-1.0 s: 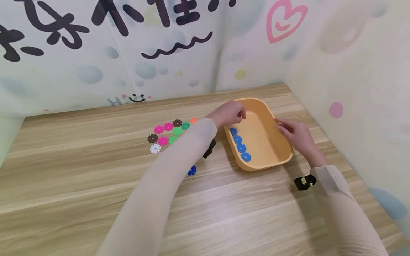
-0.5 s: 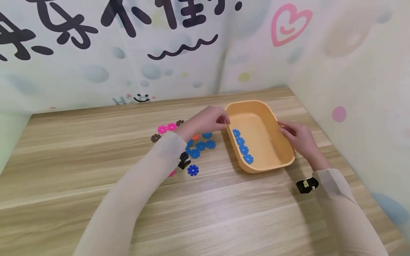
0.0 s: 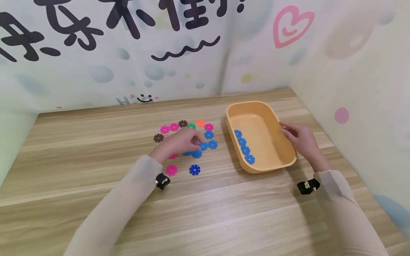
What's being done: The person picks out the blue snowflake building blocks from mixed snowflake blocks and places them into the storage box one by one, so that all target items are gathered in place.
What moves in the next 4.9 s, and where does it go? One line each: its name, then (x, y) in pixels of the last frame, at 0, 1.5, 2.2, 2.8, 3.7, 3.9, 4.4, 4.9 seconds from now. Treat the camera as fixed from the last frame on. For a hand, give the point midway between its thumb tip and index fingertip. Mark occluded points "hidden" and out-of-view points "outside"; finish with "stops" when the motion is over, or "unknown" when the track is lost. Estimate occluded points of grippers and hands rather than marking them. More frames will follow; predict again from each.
light blue snowflake block: (187, 153) (187, 150) (189, 148) (193, 145) (235, 124) (239, 121) stops
left hand: (201, 146) (187, 151) (189, 149) (192, 141) (234, 119) (239, 117) stops

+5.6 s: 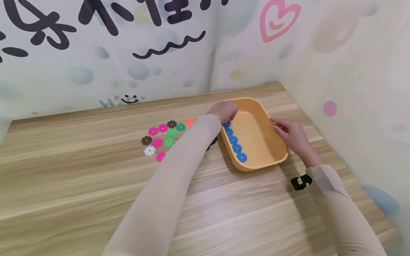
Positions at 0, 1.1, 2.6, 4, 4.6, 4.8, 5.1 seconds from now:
light blue snowflake block: (187, 155) (187, 155) (188, 154) (191, 152) (215, 139) (226, 137) (235, 139)
left hand: (228, 118) (225, 112) (187, 154) (191, 147) (215, 134) (226, 133) (236, 134)

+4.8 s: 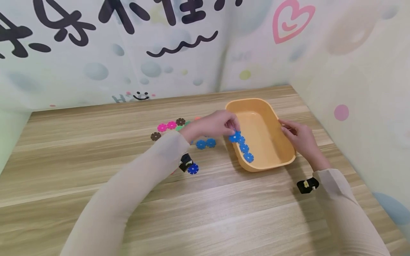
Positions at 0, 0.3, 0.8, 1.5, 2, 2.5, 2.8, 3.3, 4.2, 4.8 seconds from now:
light blue snowflake block: (235, 137) (244, 139) (252, 141) (258, 149) (258, 154) stops
left hand: (235, 132) (245, 134) (253, 136) (258, 146) (258, 149) (258, 148) (259, 140) (240, 128) (212, 142) (212, 143)

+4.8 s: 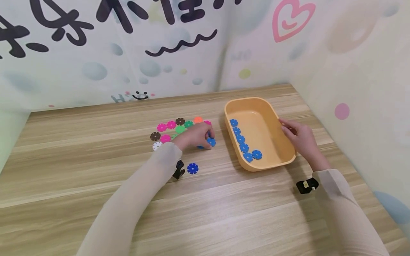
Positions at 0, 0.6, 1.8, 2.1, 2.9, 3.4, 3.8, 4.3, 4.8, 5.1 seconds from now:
light blue snowflake block: (211, 142) (211, 142) (212, 141) (218, 134) (247, 136) (253, 141) (253, 143) stops
left hand: (212, 143) (212, 142) (214, 136) (220, 130) (248, 132) (253, 135) (253, 137) (255, 138) (252, 128) (239, 122)

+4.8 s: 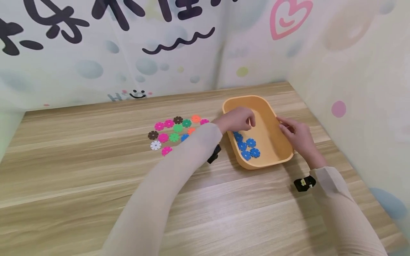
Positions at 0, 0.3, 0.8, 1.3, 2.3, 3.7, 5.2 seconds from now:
light blue snowflake block: (198, 142) (198, 142) (198, 142) (199, 143) (198, 143) (200, 137) (240, 130)
left hand: (250, 126) (237, 121) (209, 131) (200, 142) (198, 143) (201, 135) (241, 126)

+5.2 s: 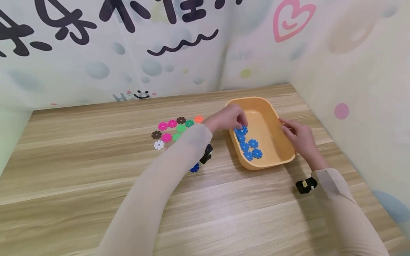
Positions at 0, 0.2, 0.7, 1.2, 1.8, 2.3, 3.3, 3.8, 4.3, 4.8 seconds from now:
left hand: (244, 126) (247, 126) (250, 128) (249, 128) (248, 128) (253, 122) (214, 123) (208, 131) stops

